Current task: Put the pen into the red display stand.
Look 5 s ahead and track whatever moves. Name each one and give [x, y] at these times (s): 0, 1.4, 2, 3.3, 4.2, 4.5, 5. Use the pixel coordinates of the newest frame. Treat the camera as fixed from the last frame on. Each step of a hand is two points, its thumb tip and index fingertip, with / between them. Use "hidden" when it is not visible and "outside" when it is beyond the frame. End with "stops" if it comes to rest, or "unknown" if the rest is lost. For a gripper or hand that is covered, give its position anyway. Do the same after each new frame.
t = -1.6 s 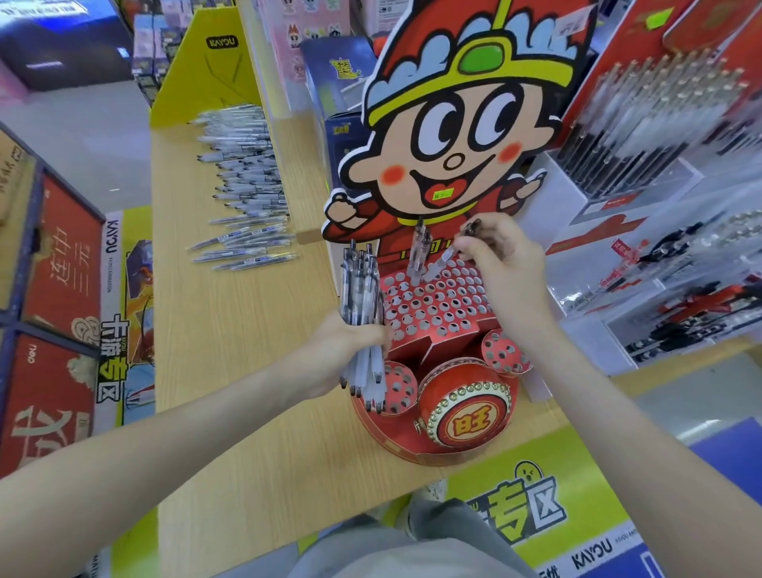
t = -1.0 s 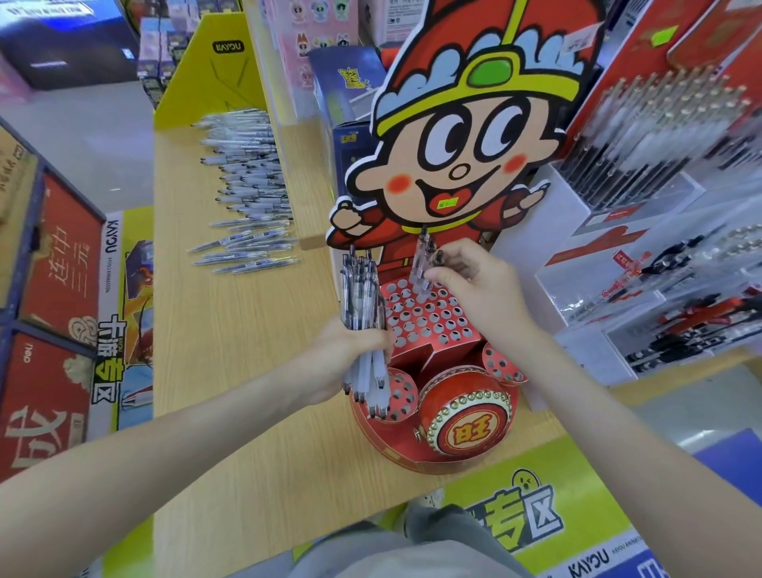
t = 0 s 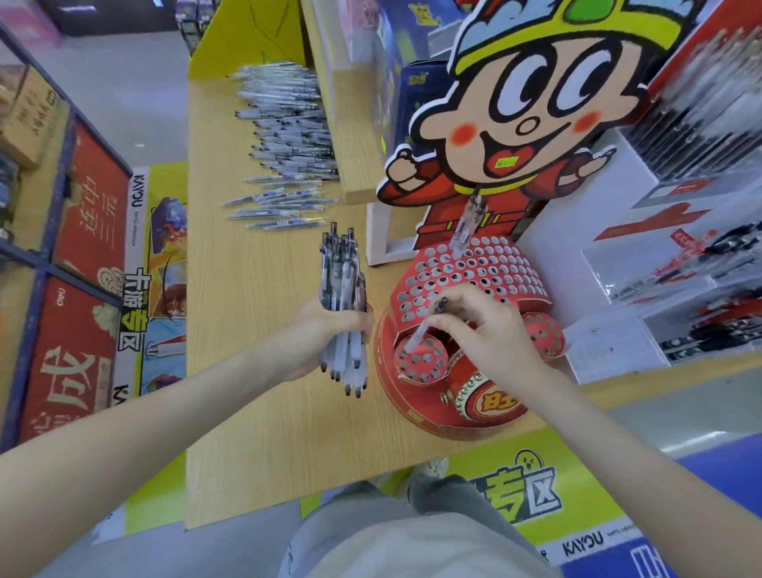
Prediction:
bunch of clear gel pens: [344, 309] [360, 310] [364, 313] [358, 348] [353, 324] [358, 320] [357, 319]
clear gel pen: hidden hidden hidden [382, 313] [417, 321] stops
left hand: [376, 327]/[366, 317] [390, 332]/[381, 324] [398, 336]/[393, 327] [391, 374]/[384, 359] [373, 354]/[366, 337] [380, 348]/[373, 339] [380, 347]/[376, 338]
right hand: [428, 318]/[429, 313] [435, 311]/[439, 308] [427, 327]/[426, 321] [389, 287]/[389, 276] [429, 311]/[417, 300] [431, 311]/[413, 304] [431, 312]/[416, 309]

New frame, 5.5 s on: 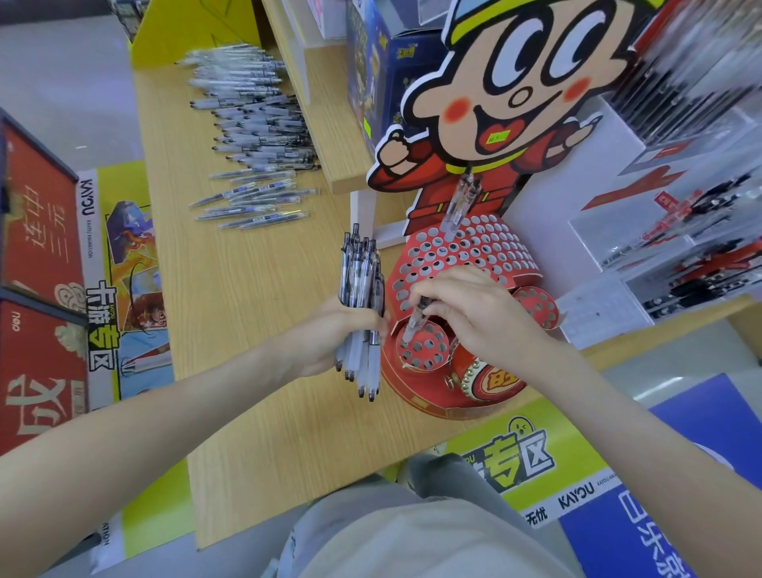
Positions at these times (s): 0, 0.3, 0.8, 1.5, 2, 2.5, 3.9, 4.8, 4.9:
bunch of clear gel pens: [360, 311] [356, 310] [355, 312] [356, 314] [361, 321] [376, 318] [343, 312] [351, 317] [350, 316]
clear gel pen: [416, 319] [423, 297] [418, 311] [416, 315] [415, 321] hidden hidden hidden hidden
left hand: [389, 335]/[384, 328] [385, 336]/[379, 325] [383, 336]/[376, 325] [384, 339]/[380, 329] [390, 348]/[384, 340] [407, 346]/[406, 333] [372, 324]/[372, 308] [377, 336]/[379, 317] [377, 335]/[379, 316]
right hand: [430, 303]/[414, 300] [445, 280]/[428, 278] [431, 291]/[416, 289] [428, 300]/[412, 304] [421, 316]/[415, 310] [398, 299]/[404, 302] [430, 324]/[423, 318] [423, 318]/[425, 313] [413, 328]/[414, 325]

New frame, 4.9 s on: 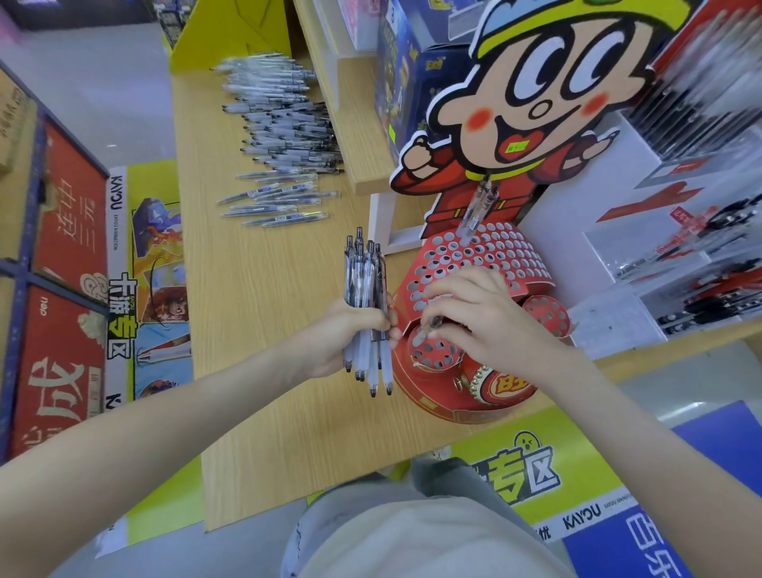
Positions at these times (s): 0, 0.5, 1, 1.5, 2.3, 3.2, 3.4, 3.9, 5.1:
bunch of clear gel pens: [367, 311] [378, 315] [386, 315] [358, 329] [367, 336] [387, 347] [385, 343] [362, 348] [419, 357]
clear gel pen: hidden hidden [414, 302] [464, 312] [429, 344] hidden hidden hidden hidden
clear gel pen: hidden hidden hidden hidden hidden [415, 376] [411, 374] [472, 326] hidden
left hand: [391, 331]/[394, 313] [401, 336]/[404, 327] [424, 306]/[415, 329] [390, 318]/[392, 329] [394, 318]/[397, 327] [430, 344]/[433, 343] [430, 343]/[435, 337] [397, 336]/[394, 342] [456, 367]/[456, 373]
right hand: [426, 326]/[428, 323] [416, 304]/[409, 271] [426, 264]/[421, 270] [468, 307]/[470, 300] [427, 348]/[422, 335] [413, 313]/[417, 306] [419, 325]/[414, 319] [481, 308]/[477, 304] [429, 332]/[446, 318]

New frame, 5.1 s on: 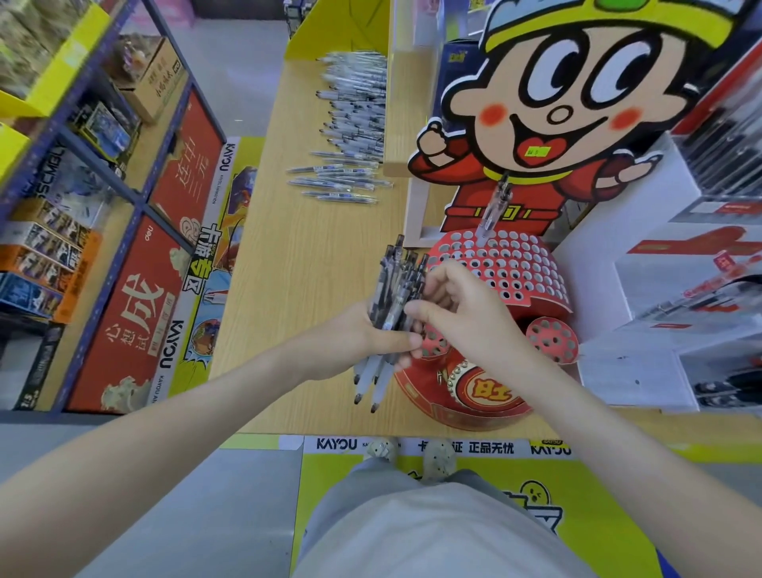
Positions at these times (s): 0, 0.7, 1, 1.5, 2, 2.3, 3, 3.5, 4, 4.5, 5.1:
bunch of clear gel pens: [388, 323] [388, 292] [363, 288] [359, 295] [363, 297] [368, 297] [355, 301] [387, 307] [381, 306] [374, 313] [368, 318]
clear gel pen: [401, 328] [422, 323] [456, 288] [457, 318] [435, 334] [433, 331] hidden hidden hidden hidden hidden
clear gel pen: hidden [418, 287] [386, 289] [381, 295] [387, 297] [392, 299] [513, 271] [462, 327] [454, 328] [444, 337] [431, 338]
left hand: [421, 343]/[416, 346] [424, 310]/[433, 309] [395, 297]/[401, 300] [389, 303]/[395, 305] [395, 307]/[400, 309] [399, 312]/[405, 315] [392, 311]/[394, 316] [427, 320]/[402, 318] [419, 320]/[397, 324] [410, 320]/[383, 329] [403, 320]/[374, 341]
right hand: [403, 303]/[422, 295] [446, 292]/[447, 282] [494, 267]/[496, 253] [472, 304]/[461, 305] [429, 337]/[428, 329] [430, 335]/[429, 321] [538, 247]/[533, 244] [466, 319]/[457, 316] [456, 325]/[444, 319] [440, 344]/[433, 335] [425, 342]/[433, 333]

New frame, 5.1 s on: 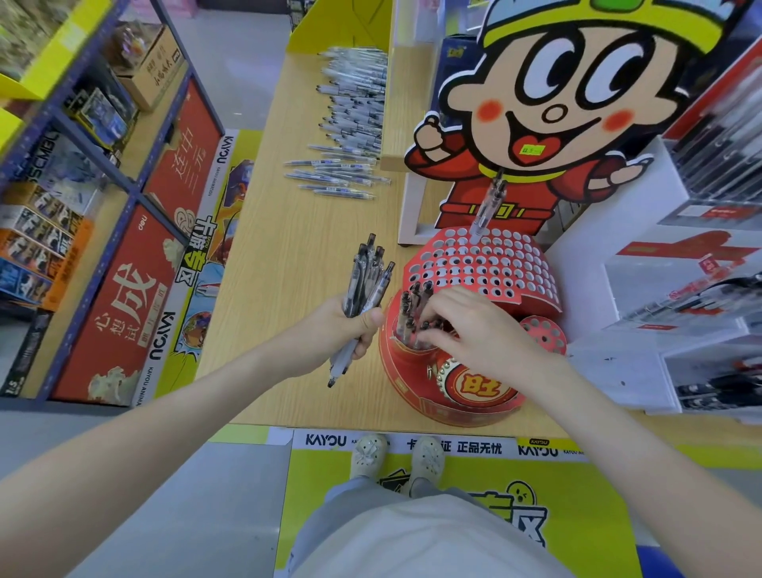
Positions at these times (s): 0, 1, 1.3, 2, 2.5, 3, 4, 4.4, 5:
bunch of clear gel pens: [360, 309] [363, 267] [371, 265] [378, 268] [399, 265] [361, 245] [370, 247] [394, 240] [373, 250]
clear gel pen: hidden [499, 263] [459, 310] [443, 328] hidden hidden hidden hidden hidden
clear gel pen: hidden hidden hidden hidden [427, 268] [480, 268] [444, 307] hidden hidden
clear gel pen: hidden hidden hidden hidden hidden [372, 250] [384, 256] [416, 250] [449, 287]
left hand: [394, 311]/[365, 333] [392, 270]/[377, 288] [401, 262]/[388, 297] [397, 251]/[387, 295] [430, 270]/[421, 283] [385, 243]/[389, 260] [396, 253]/[401, 268] [429, 255]/[431, 266] [403, 263]/[403, 276]
right hand: [416, 335]/[424, 327] [509, 259]/[509, 246] [462, 308]/[449, 303] [448, 322]/[433, 321] [435, 260]/[436, 242] [495, 265]/[491, 253] [448, 303]/[427, 289] [425, 237]/[420, 231] [457, 284]/[445, 275]

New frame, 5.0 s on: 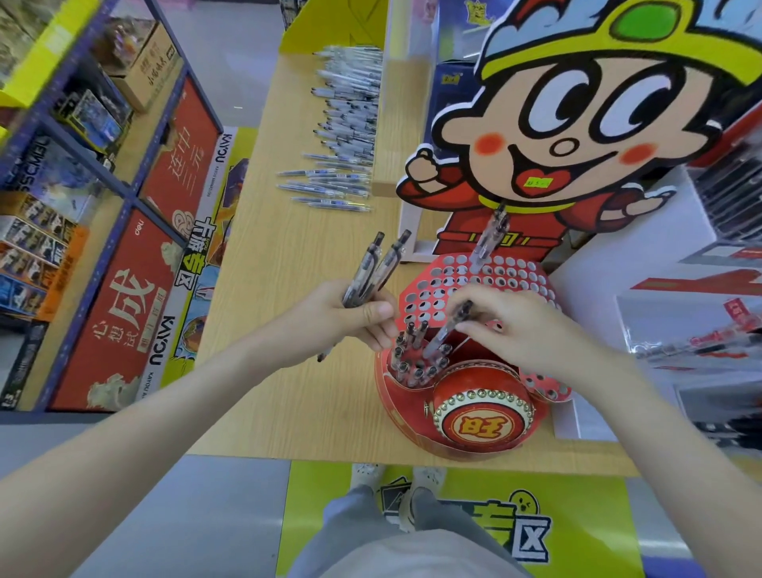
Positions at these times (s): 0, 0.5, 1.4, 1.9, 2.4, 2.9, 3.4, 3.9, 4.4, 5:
bunch of clear gel pens: [362, 292] [371, 287] [382, 280] [407, 299] hidden hidden hidden hidden hidden hidden
clear gel pen: hidden hidden hidden [435, 290] [436, 341] [421, 348] [415, 352] hidden hidden hidden
clear gel pen: hidden hidden hidden hidden [384, 289] [379, 287] [380, 277] [423, 293] [477, 323] [428, 347]
left hand: [394, 307]/[395, 319] [401, 308]/[403, 317] [408, 302]/[409, 312] [430, 329]/[427, 336] [405, 321]/[401, 328] [401, 317]/[399, 322] [402, 305]/[400, 310] [436, 323]/[429, 327] [429, 347]/[440, 307] [421, 381]/[444, 318]
right hand: [455, 326]/[442, 318] [451, 318]/[440, 313] [447, 340]/[427, 328] [453, 273]/[446, 268] [447, 336]/[436, 327] [425, 338]/[420, 331] [416, 349]/[405, 336] [428, 291]/[417, 283] [488, 313]/[479, 310] [430, 345]/[425, 339]

